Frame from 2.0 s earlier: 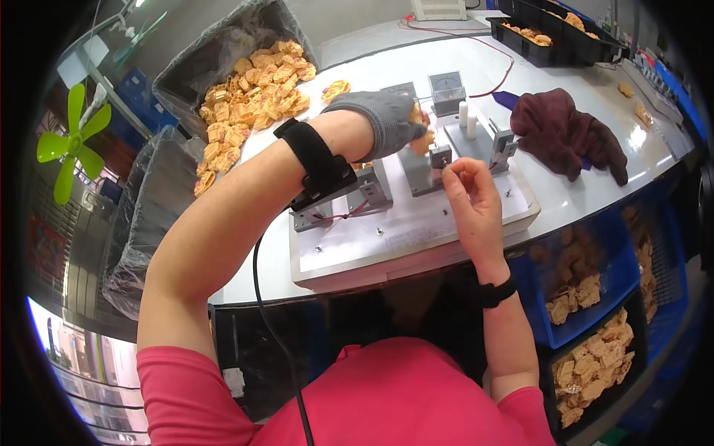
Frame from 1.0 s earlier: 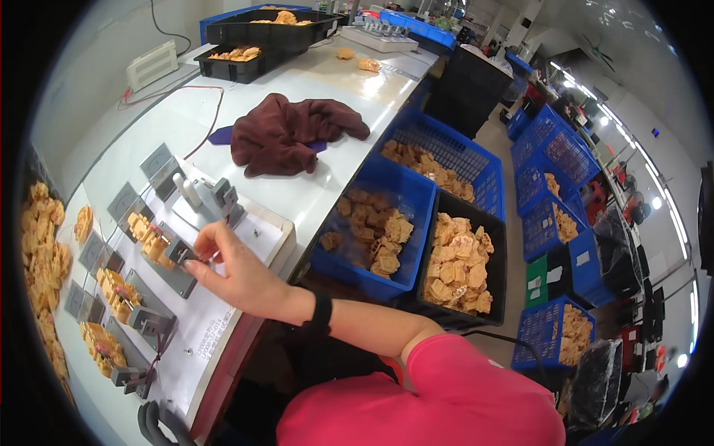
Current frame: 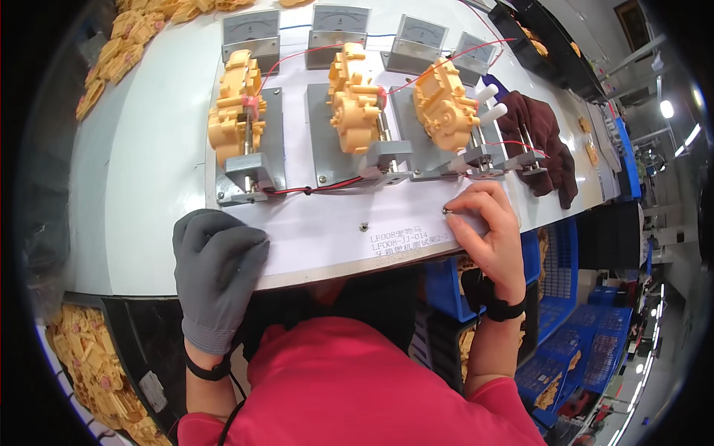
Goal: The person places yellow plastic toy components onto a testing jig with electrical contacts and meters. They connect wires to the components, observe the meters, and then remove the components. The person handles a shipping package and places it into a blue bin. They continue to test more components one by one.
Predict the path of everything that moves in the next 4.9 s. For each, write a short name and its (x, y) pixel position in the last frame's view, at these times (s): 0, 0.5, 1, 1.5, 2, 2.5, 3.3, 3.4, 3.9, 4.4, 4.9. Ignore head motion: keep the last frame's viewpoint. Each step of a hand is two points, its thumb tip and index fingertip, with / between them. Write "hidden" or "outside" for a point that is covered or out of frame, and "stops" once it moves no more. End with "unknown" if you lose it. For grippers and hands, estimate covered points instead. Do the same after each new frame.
right hand: (453, 220)/(455, 208) (452, 217)/(456, 206) (456, 214)/(459, 206) (459, 209)/(461, 202) (390, 233)/(391, 211) (380, 230)/(381, 219) (382, 231)/(386, 211) (382, 231)/(386, 212) (382, 231)/(388, 214) (387, 230)/(393, 213) (398, 222)/(403, 208)

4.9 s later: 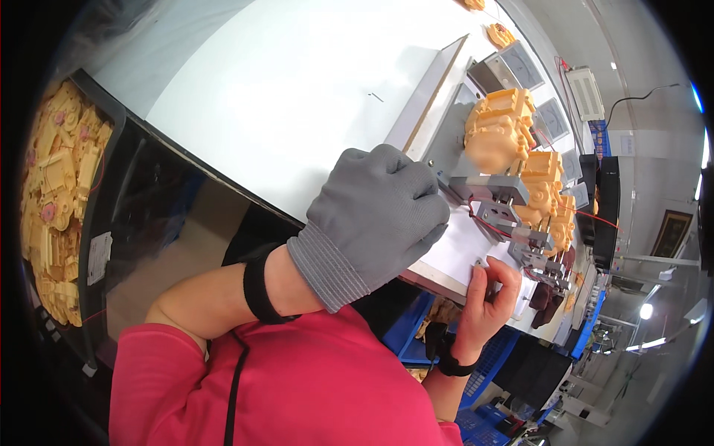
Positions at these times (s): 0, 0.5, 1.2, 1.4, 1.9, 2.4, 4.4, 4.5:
left hand: (430, 224)/(430, 215) (430, 224)/(427, 216) (413, 219)/(421, 212) (407, 216)/(418, 209) unknown

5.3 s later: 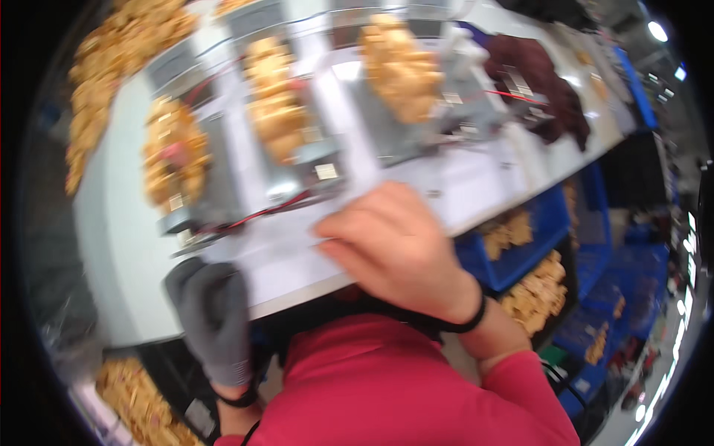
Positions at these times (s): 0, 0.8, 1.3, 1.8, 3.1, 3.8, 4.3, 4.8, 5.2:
yellow plastic gearbox: (174, 154) (174, 154) (174, 154) (174, 154) (174, 154) (174, 154) (178, 131) (254, 221) (488, 275)
left hand: (235, 284)/(223, 272) (233, 277)/(224, 268) (242, 282)/(229, 276) (253, 275)/(243, 271) (241, 277)/(228, 263) (171, 237)/(164, 201) (181, 136)/(173, 81) (151, 227)/(145, 101) (396, 399)/(386, 291)
right hand: (329, 249)/(336, 236) (323, 239)/(331, 232) (329, 236)/(333, 227) (344, 225)/(342, 217) (238, 276)/(206, 229) (222, 275)/(194, 225) (207, 294)/(199, 255) (273, 320)/(270, 169) (499, 279)/(488, 259)

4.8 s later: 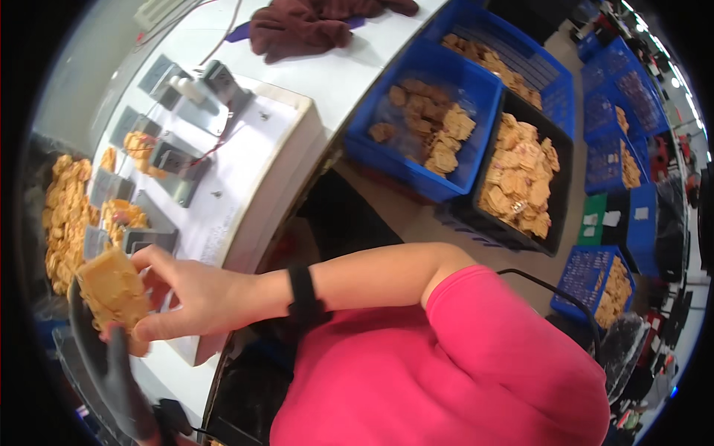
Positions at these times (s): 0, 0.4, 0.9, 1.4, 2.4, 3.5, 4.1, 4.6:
yellow plastic gearbox: (115, 297) (410, 194) hidden hidden hidden hidden hidden hidden
left hand: (103, 323)/(80, 281) (279, 374)/(233, 289) (249, 369)/(208, 308) (178, 337)/(162, 335) (202, 342)/(187, 336) (195, 326)/(181, 327) (195, 326)/(181, 327) (192, 332)/(177, 327)
right hand: (147, 337)/(132, 268) (418, 190)/(401, 179) (498, 127)/(503, 118) (216, 253)/(200, 244) (208, 270)/(198, 266) (219, 254)/(205, 260) (219, 257)/(202, 256) (194, 244)/(167, 200)

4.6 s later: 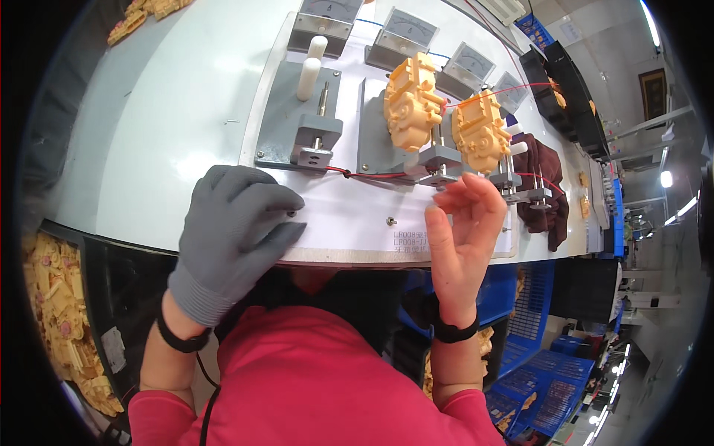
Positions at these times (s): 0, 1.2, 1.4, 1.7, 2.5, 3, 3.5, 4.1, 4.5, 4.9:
yellow plastic gearbox: (413, 103) (413, 103) (413, 103) (413, 103) (406, 119) (467, 311) (519, 314) hidden hidden hidden
left hand: (286, 224)/(285, 202) (350, 53)/(441, 54) (344, 63)/(436, 60) (351, 83)/(434, 79) (378, 95)/(413, 99) (404, 322)/(474, 270) (378, 331)/(443, 268) (249, 231)/(268, 177) (260, 212)/(224, 136) (266, 219)/(229, 144)
right hand: (421, 214)/(462, 176) (409, 197)/(451, 176) (408, 197)/(447, 181) (404, 200)/(443, 181) (392, 200)/(417, 180) (413, 354)/(485, 269) (518, 310)/(514, 310) (517, 267)/(517, 260) (458, 226)/(462, 221) (457, 226)/(461, 222)

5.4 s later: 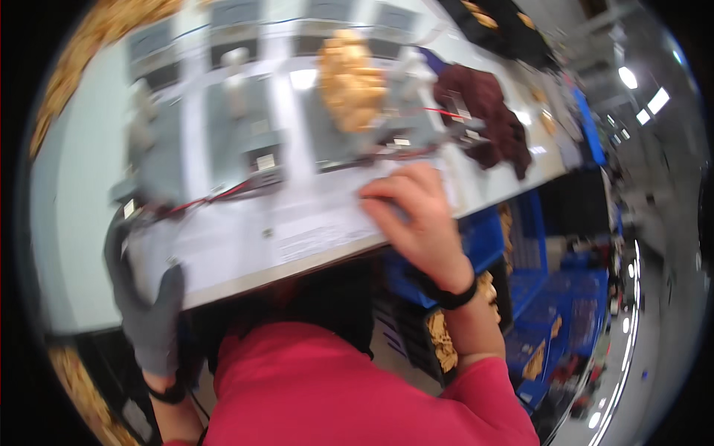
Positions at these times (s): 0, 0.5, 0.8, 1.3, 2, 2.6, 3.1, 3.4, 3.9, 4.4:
left hand: (167, 271)/(121, 216) (149, 258)/(111, 212) (143, 252)/(110, 209) (142, 253)/(110, 211) (178, 269)/(125, 212) (196, 271)/(135, 212) (194, 268)/(133, 212) (192, 268)/(134, 213) (162, 265)/(120, 211) (149, 253)/(114, 206)
right hand: (368, 204)/(372, 197) (357, 203)/(365, 198) (357, 205)/(363, 198) (355, 207)/(363, 204) (371, 204)/(378, 200) (384, 202)/(387, 195) (383, 201)/(385, 194) (382, 202)/(383, 195) (363, 203)/(370, 196) (355, 201)/(365, 197)

